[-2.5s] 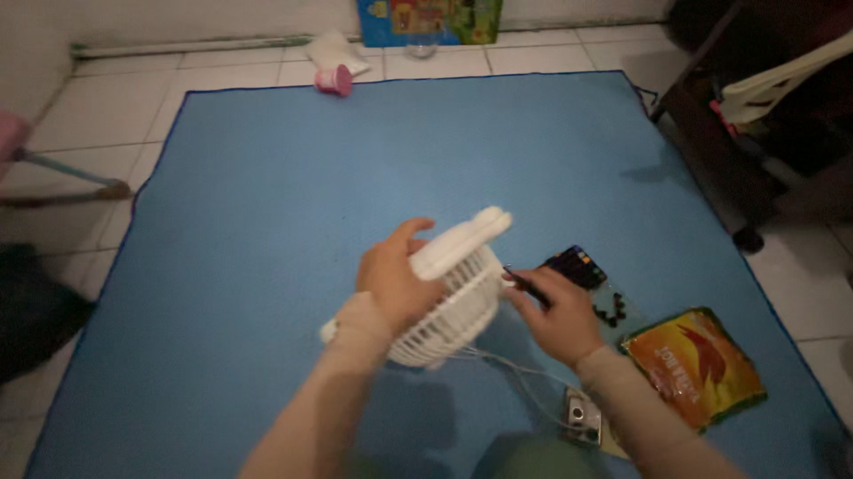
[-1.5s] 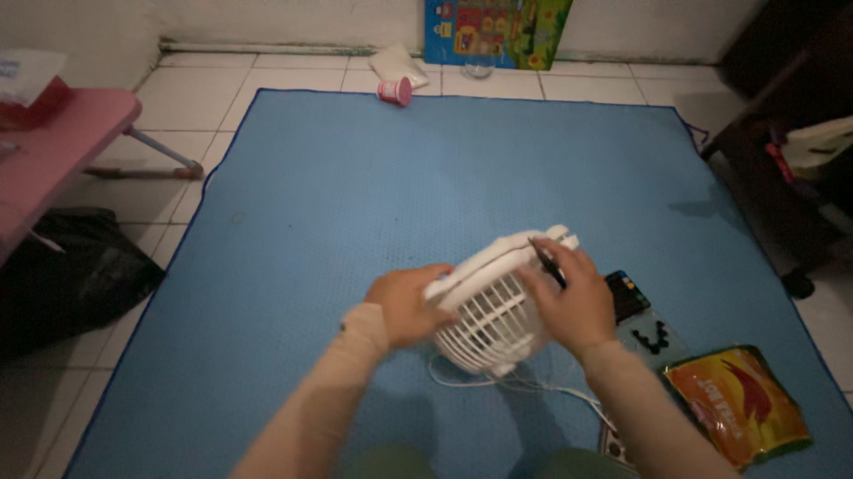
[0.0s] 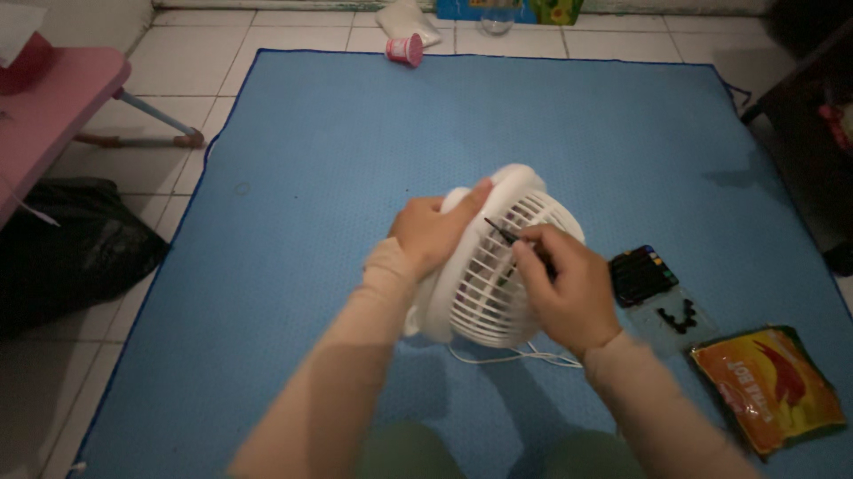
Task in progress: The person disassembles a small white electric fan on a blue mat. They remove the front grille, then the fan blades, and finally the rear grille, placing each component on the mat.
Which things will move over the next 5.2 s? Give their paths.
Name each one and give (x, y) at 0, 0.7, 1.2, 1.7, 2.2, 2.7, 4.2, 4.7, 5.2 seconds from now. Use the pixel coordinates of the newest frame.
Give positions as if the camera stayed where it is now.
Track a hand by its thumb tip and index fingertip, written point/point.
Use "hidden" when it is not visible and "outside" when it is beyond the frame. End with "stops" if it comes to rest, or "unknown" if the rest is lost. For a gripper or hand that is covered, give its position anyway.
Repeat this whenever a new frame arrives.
white fan body with rear grille and blades: (504, 273) (544, 299) (556, 298) (528, 280) (507, 269) (517, 277) (521, 279) (480, 267) (528, 282)
bear-face front cover with purple grille: (453, 239) (513, 251) (488, 226) (493, 235) (466, 224) (493, 222) (500, 221) (447, 208) (514, 209)
small black screwdriver: (517, 243) (583, 243) (586, 251) (564, 246) (543, 238) (563, 232) (549, 222) (501, 222) (555, 224)
left hand: (486, 185)/(478, 219) (563, 267)/(534, 201) (547, 278)/(539, 209) (507, 228)/(507, 210) (478, 212)/(475, 195) (509, 219)/(504, 172) (511, 218)/(517, 182) (454, 205)/(456, 170) (522, 220)/(519, 176)
right hand: (519, 248)/(521, 237) (560, 257)/(572, 244) (557, 276)/(573, 249) (547, 261)/(549, 239) (534, 247)/(536, 227) (549, 235)/(554, 222) (557, 227)/(544, 212) (495, 223)/(497, 216) (554, 225)/(562, 224)

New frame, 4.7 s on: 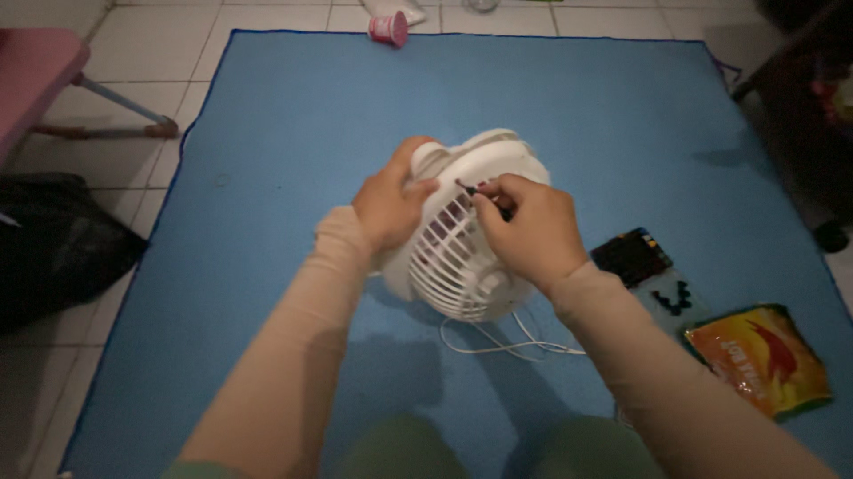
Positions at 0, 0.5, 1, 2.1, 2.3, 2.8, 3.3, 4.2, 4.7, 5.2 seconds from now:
white fan body with rear grille and blades: (464, 246) (512, 259) (546, 264) (547, 266) (546, 269) (536, 263) (507, 266) (507, 258) (501, 253) (502, 253)
bear-face front cover with purple grille: (426, 186) (496, 185) (545, 188) (526, 196) (529, 203) (520, 198) (480, 197) (476, 185) (457, 185) (459, 186)
small black screwdriver: (482, 198) (539, 198) (583, 213) (571, 205) (571, 205) (558, 205) (518, 208) (526, 222) (532, 211) (517, 208)
left hand: (434, 183)/(435, 146) (504, 196)/(500, 150) (548, 214)/(549, 160) (541, 214)/(533, 161) (539, 225)/(534, 172) (529, 218)/(519, 166) (496, 210)/(481, 178) (502, 218)/(511, 210) (501, 209)/(502, 197) (503, 215)/(508, 201)
right hand: (476, 199)/(479, 193) (538, 200)/(546, 198) (570, 217)/(570, 211) (567, 213)/(569, 203) (565, 196)/(575, 212) (571, 215)/(566, 207) (527, 215)/(520, 201) (547, 222)/(542, 252) (534, 220)/(531, 205) (532, 223)/(530, 208)

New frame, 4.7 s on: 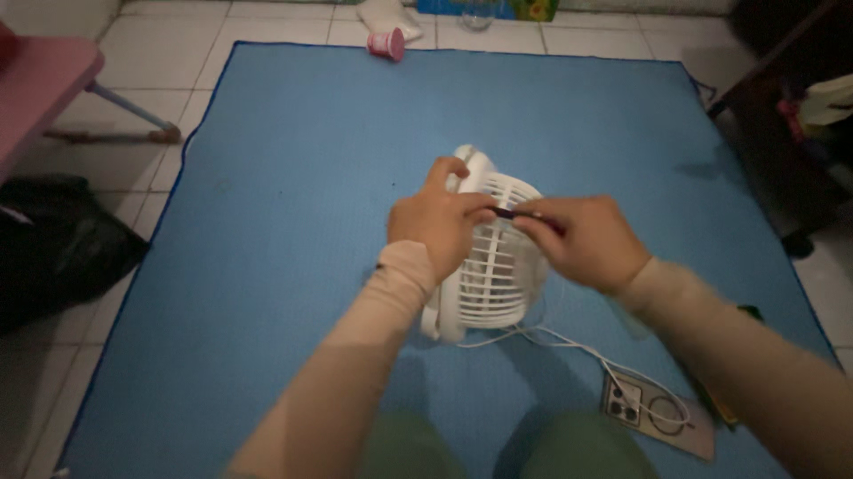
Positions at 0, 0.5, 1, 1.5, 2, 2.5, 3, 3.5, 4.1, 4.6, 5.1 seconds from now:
white fan body with rear grille and blades: (492, 257) (492, 257) (501, 257) (499, 261) (497, 259) (498, 262) (507, 266) (512, 263) (513, 271) (520, 264) (512, 259)
bear-face front cover with purple grille: (449, 193) (451, 194) (457, 199) (466, 189) (469, 182) (469, 186) (472, 182) (476, 218) (479, 264) (419, 231) (442, 222)
small black screwdriver: (520, 217) (506, 214) (504, 210) (514, 220) (504, 213) (500, 211) (511, 217) (517, 218) (524, 191) (553, 208) (521, 191)
left hand: (491, 215)/(492, 204) (493, 221)/(497, 207) (504, 231)/(503, 192) (509, 232)/(503, 212) (499, 226)/(505, 179) (500, 242)/(506, 197) (498, 228)/(503, 210) (496, 217)/(510, 190) (517, 202)/(504, 168) (381, 145)/(372, 142) (396, 184)/(409, 161)
right hand: (521, 225)/(519, 211) (521, 229)/(518, 214) (516, 213)/(511, 211) (507, 204)/(505, 244) (514, 226)/(508, 211) (517, 232)/(514, 211) (508, 209)/(502, 237) (528, 233)/(526, 216) (523, 207)/(528, 203) (551, 226)/(554, 224) (524, 207)/(530, 205)

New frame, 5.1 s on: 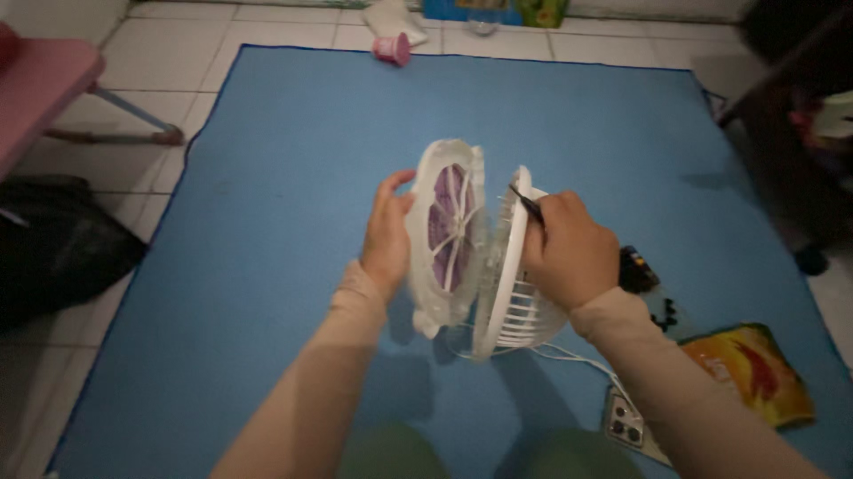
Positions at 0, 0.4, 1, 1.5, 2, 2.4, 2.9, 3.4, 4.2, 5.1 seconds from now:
white fan body with rear grille and blades: (517, 273) (474, 273) (415, 303) (391, 318) (385, 323) (421, 304) (499, 321) (546, 252) (504, 251) (516, 213)
bear-face front cover with purple grille: (446, 233) (400, 240) (376, 231) stops
small black screwdriver: (528, 204) (461, 214) (382, 298) (426, 315) (438, 294) (498, 258) (583, 240) (670, 222) (581, 277) (510, 267)
left hand: (401, 194)/(414, 171) (323, 254)/(311, 237) (344, 231)/(340, 212) (373, 283)/(351, 245) (376, 286)/(322, 253) (428, 261)/(375, 219) (513, 302)/(518, 279) (503, 270)/(503, 269) (507, 335)/(504, 333) (353, 277)/(308, 263)
right hand: (530, 221)/(536, 218) (467, 227)/(473, 216) (389, 296)/(376, 280) (415, 325)/(403, 298) (422, 304)/(416, 286) (479, 263)/(484, 255) (560, 242)/(555, 245) (647, 223)/(641, 220) (565, 280)/(571, 271) (514, 270)/(514, 262)

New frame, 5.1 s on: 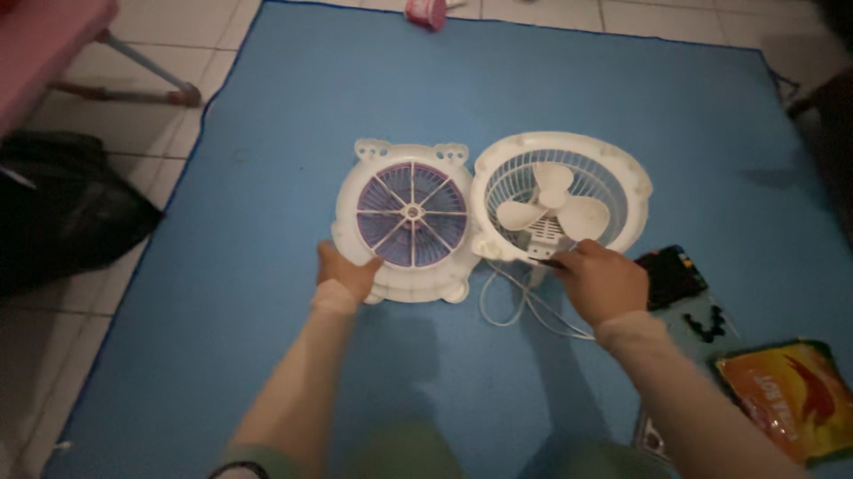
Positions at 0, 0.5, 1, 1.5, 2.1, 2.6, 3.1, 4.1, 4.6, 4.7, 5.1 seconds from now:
white fan body with rear grille and blades: (560, 206) (573, 187) stops
bear-face front cover with purple grille: (411, 217) (418, 202) (464, 193) (626, 163) (580, 237) (578, 244) (579, 242) (577, 248) stops
small black screwdriver: (549, 263) (542, 260) (554, 262) (794, 215) (698, 256) (621, 239) (616, 244) (619, 253) (608, 259) (601, 254) (601, 262)
round white grille cap: hidden hidden hidden (609, 150) (582, 228) (584, 238) hidden hidden hidden (573, 237) (579, 236)
left hand: (380, 261)/(334, 243) (396, 205)/(367, 197) (430, 120)/(366, 131) (537, 222)/(528, 179) (569, 255)/(570, 219) (574, 251)/(586, 232) (596, 247)/(570, 226) (584, 257)/(606, 241) (563, 262)/(593, 240) (565, 259)/(571, 228) (581, 248)/(578, 226)
right hand: (553, 268)/(554, 259) (529, 265)/(527, 259) (522, 260)/(540, 232) (751, 202)/(722, 212) (674, 249)/(676, 235) (589, 276)/(609, 219) (583, 276)/(600, 224) (582, 283)/(598, 227) (572, 283)/(589, 239) stops

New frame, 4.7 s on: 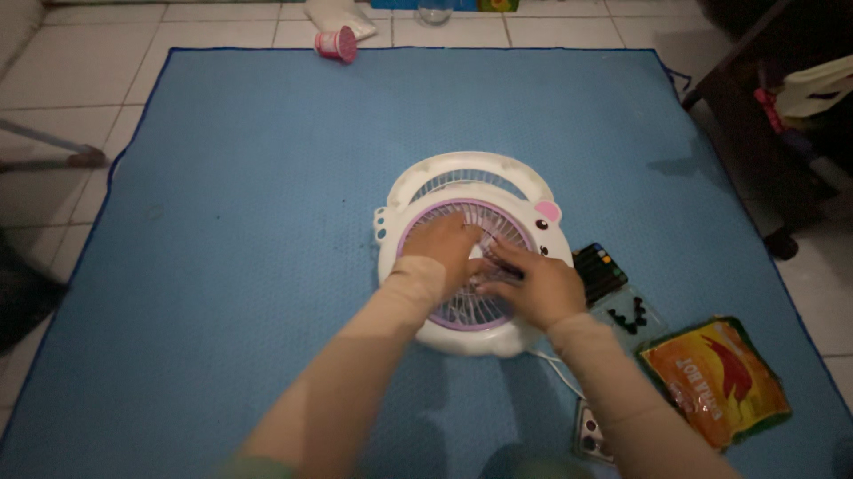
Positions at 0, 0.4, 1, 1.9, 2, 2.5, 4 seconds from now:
small black screwdriver: (504, 265) (508, 272) (515, 270) (514, 274) (514, 274) (509, 272) (588, 260)
round white grille cap: (476, 253) (478, 252) (478, 253) (477, 254) (477, 261) (478, 258) (319, 286)
left hand: (474, 274)/(477, 243) (485, 262)/(481, 240) (490, 256)/(490, 237) (479, 271)/(486, 235) (471, 273)/(496, 248) (486, 278)/(481, 240) (498, 313)/(498, 245)
right hand: (479, 294)/(488, 247) (481, 297)/(495, 251) (482, 295)/(497, 247) (483, 297)/(498, 250) (482, 298)/(496, 250) (479, 298)/(495, 249) (551, 264)/(584, 253)

